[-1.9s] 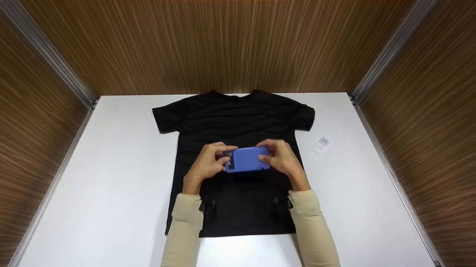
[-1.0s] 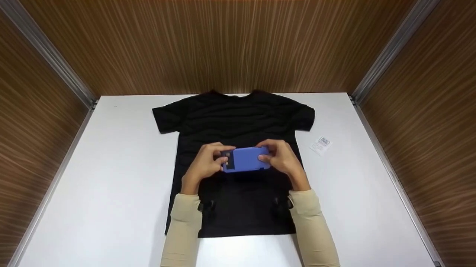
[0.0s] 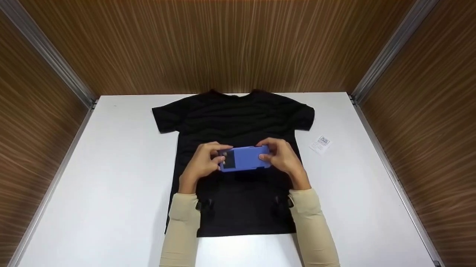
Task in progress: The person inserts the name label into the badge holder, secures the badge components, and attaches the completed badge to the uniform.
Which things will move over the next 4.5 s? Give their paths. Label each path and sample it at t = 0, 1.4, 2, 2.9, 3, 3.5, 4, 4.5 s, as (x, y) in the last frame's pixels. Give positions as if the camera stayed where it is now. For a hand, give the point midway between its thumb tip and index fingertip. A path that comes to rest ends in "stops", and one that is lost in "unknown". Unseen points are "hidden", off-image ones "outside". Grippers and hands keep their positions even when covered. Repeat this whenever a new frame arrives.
blue badge holder frame with clear window: (238, 159) (235, 160) (231, 159) (223, 155) stops
blue badge holder back plate: (253, 158) (252, 158) (257, 157) (261, 156) (261, 156) (258, 159) (255, 165) (254, 168)
left hand: (232, 152) (230, 151) (225, 151) (216, 149) stops
right hand: (262, 150) (263, 151) (267, 151) (271, 150) (271, 150) (269, 153) (264, 158) (264, 162)

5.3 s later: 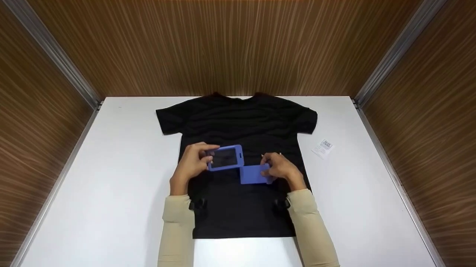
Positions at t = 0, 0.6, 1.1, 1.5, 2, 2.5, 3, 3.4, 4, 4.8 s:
right hand: (266, 168) (267, 169) (267, 170) (267, 170) (268, 170) (268, 170) (266, 169) (265, 168) (270, 164) (299, 151)

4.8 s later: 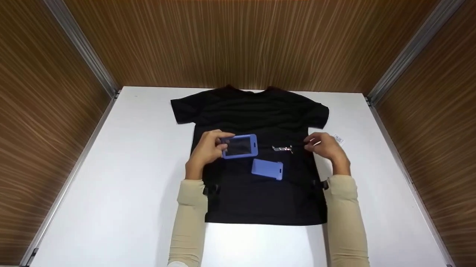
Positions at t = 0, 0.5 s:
right hand: (309, 143) (327, 133)

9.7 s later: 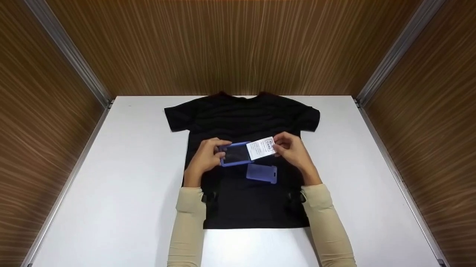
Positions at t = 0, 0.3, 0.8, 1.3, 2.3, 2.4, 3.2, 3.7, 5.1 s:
white printed name label: (261, 148) (260, 148) (258, 149) (255, 150) (252, 149) (251, 150) (248, 152) (248, 151) (244, 153)
left hand: (231, 147) (231, 147) (232, 147) (232, 146) (239, 147) stops
right hand: (277, 143) (276, 143) (274, 144) (271, 144) (269, 145) (268, 145) (266, 148) (265, 148) (262, 148)

